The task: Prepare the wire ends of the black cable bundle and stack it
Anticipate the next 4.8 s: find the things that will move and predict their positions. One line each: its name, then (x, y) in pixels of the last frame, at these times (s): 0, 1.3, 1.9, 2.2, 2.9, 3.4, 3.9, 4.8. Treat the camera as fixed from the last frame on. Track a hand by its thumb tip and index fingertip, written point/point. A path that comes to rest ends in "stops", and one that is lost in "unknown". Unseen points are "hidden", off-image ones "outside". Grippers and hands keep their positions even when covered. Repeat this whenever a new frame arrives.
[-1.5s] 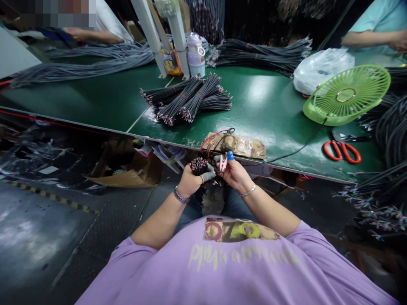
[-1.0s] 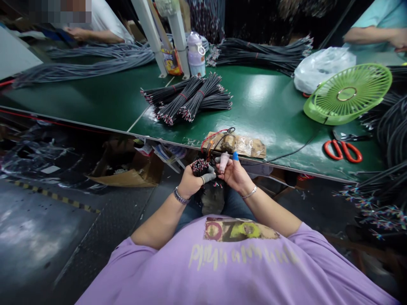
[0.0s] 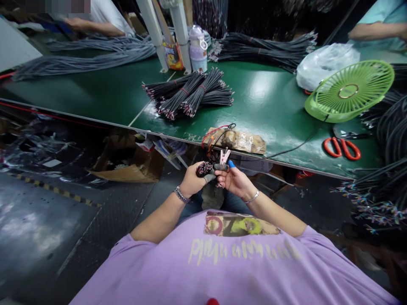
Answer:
black cable bundle: (205, 169) (203, 169) (203, 171) (205, 172) (204, 171) (205, 171) (198, 159) (201, 164)
left hand: (215, 176)/(212, 172) (216, 179)/(212, 176) (217, 179)/(214, 180) (217, 179)/(214, 177) (218, 178)/(214, 180) (217, 178)/(214, 173) (214, 165)/(210, 162) (215, 171)/(212, 170)
right hand: (228, 161)/(218, 169) (216, 178)/(218, 181) (217, 177)/(216, 173) (222, 174)/(219, 174) (224, 174)/(220, 173) (221, 172)/(221, 174) (229, 147)/(220, 155) (225, 163)/(220, 170)

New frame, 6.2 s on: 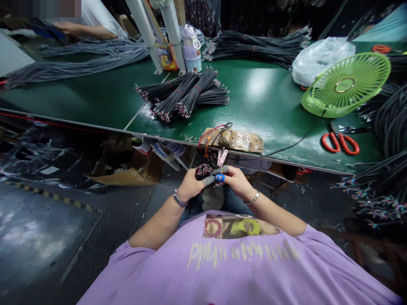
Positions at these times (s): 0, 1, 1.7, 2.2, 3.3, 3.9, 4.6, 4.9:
black cable bundle: (204, 172) (203, 172) (203, 171) (198, 161) (206, 170) (202, 169) stops
left hand: (219, 180)/(214, 178) (216, 178)/(214, 177) (215, 178)/(212, 173) (214, 167)/(210, 164) (218, 181)/(216, 172) (213, 175)/(210, 167) stops
right hand: (217, 178)/(216, 174) (222, 173)/(220, 172) (221, 171)/(220, 172) (227, 147)/(219, 155) (212, 176)/(214, 171) (220, 171)/(219, 172) (222, 172)/(218, 171) (220, 175)/(217, 172)

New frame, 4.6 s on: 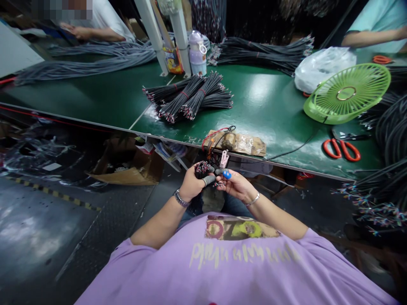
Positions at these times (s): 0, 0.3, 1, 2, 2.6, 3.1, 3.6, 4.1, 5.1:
left hand: (216, 177)/(212, 170) (215, 177)/(212, 171) (217, 173)/(212, 168) (218, 174)/(213, 169) (221, 184)/(218, 174) (220, 180)/(217, 179) (219, 179)/(218, 177) (218, 180)/(216, 177) (219, 173)/(217, 169)
right hand: (225, 174)/(220, 173) (223, 177)/(219, 173) (226, 159)/(221, 167) (232, 153)/(222, 164) (217, 178)/(218, 173) (220, 175)/(221, 173) (223, 174)/(221, 173) (222, 177)/(221, 175) (229, 149)/(221, 157)

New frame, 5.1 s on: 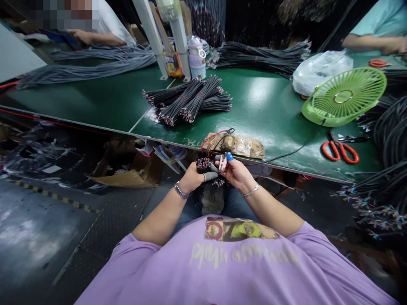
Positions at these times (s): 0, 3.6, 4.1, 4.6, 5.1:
black cable bundle: (205, 167) (182, 193) (210, 202) (214, 184) (209, 177)
left hand: (218, 176)/(216, 171) (195, 193)/(192, 186) (231, 227)/(228, 212) (229, 196)/(223, 183) (222, 183)/(221, 184)
right hand: (228, 151)/(220, 159) (269, 207)/(268, 208) (211, 232)/(205, 204) (209, 203)/(208, 200) (222, 192)/(218, 185)

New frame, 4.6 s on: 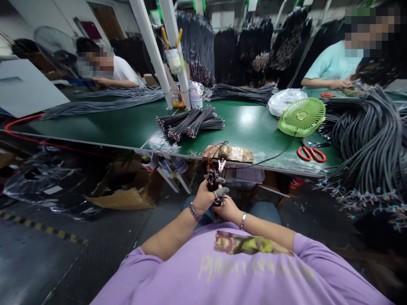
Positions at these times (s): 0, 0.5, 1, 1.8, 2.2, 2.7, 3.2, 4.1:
left hand: (228, 190)/(223, 182) (222, 183)/(221, 185) (226, 191)/(224, 188) (222, 191)/(220, 192) (223, 188)/(219, 188) stops
right hand: (211, 207)/(210, 204) (222, 193)/(219, 188) (225, 181)/(224, 181) (223, 187)/(223, 185) (225, 186)/(222, 183) (225, 184)/(225, 185) (230, 179)/(225, 181) (227, 181)/(225, 181)

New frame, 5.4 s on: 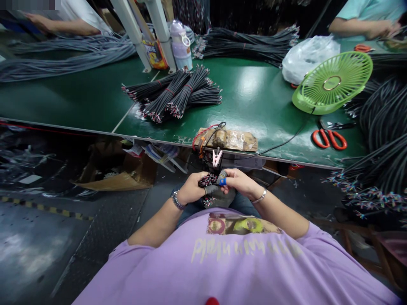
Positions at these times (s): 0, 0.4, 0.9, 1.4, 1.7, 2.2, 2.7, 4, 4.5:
black cable bundle: (208, 182) (195, 170) (198, 167) (198, 171) (203, 175) (208, 181) (203, 178) (197, 174) (195, 173)
left hand: (218, 191)/(215, 185) (210, 174)/(208, 169) (213, 173)/(210, 167) (212, 176)/(211, 172) (216, 182)/(212, 177) (222, 191)/(219, 188) (217, 187)/(215, 183) (211, 180)/(210, 178) (208, 178)/(207, 176)
right hand: (219, 184)/(221, 184) (223, 152)/(215, 162) (220, 148)/(213, 155) (228, 152)/(217, 162) (229, 160)/(222, 170) (228, 180)/(226, 180) (213, 179)/(214, 177) (217, 178)/(216, 177) (217, 177)/(216, 173)

